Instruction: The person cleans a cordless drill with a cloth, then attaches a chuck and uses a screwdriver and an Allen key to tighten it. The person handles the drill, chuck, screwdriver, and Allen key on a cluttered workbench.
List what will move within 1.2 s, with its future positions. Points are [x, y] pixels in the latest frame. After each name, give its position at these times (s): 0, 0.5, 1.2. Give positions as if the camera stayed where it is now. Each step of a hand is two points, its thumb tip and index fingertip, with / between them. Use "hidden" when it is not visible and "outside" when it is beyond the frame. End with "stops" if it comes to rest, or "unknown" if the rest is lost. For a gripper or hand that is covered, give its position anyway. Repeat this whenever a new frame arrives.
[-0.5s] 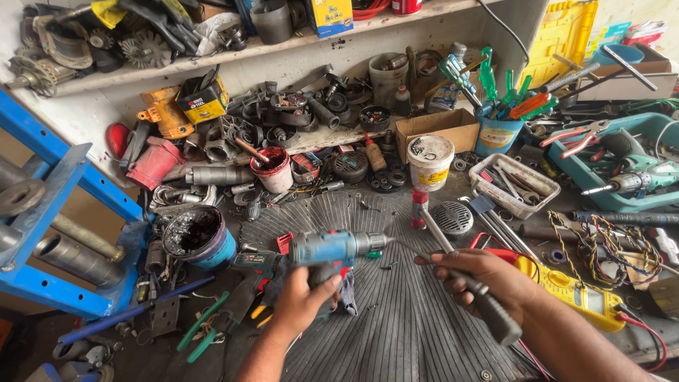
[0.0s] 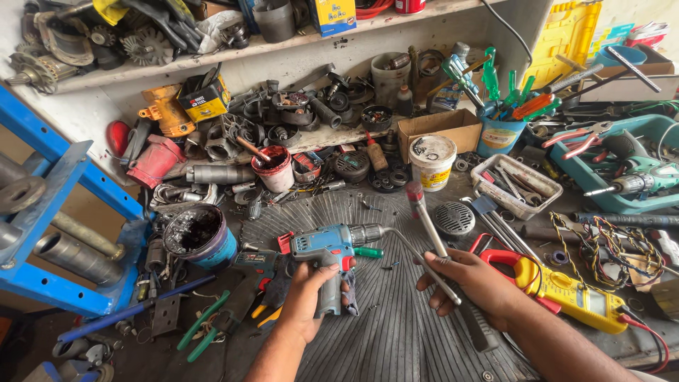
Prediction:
blue cordless drill: [325, 249] [282, 229] [261, 215]
red-headed hammer: [446, 262] [427, 274] [402, 290]
long metal Allen key: [422, 261] [373, 218] [306, 115]
left hand: [333, 267]/[336, 255] [296, 241]/[295, 229] [278, 228]/[276, 210]
right hand: [428, 255]/[427, 268] [564, 263]/[564, 238] [407, 299]/[415, 296]

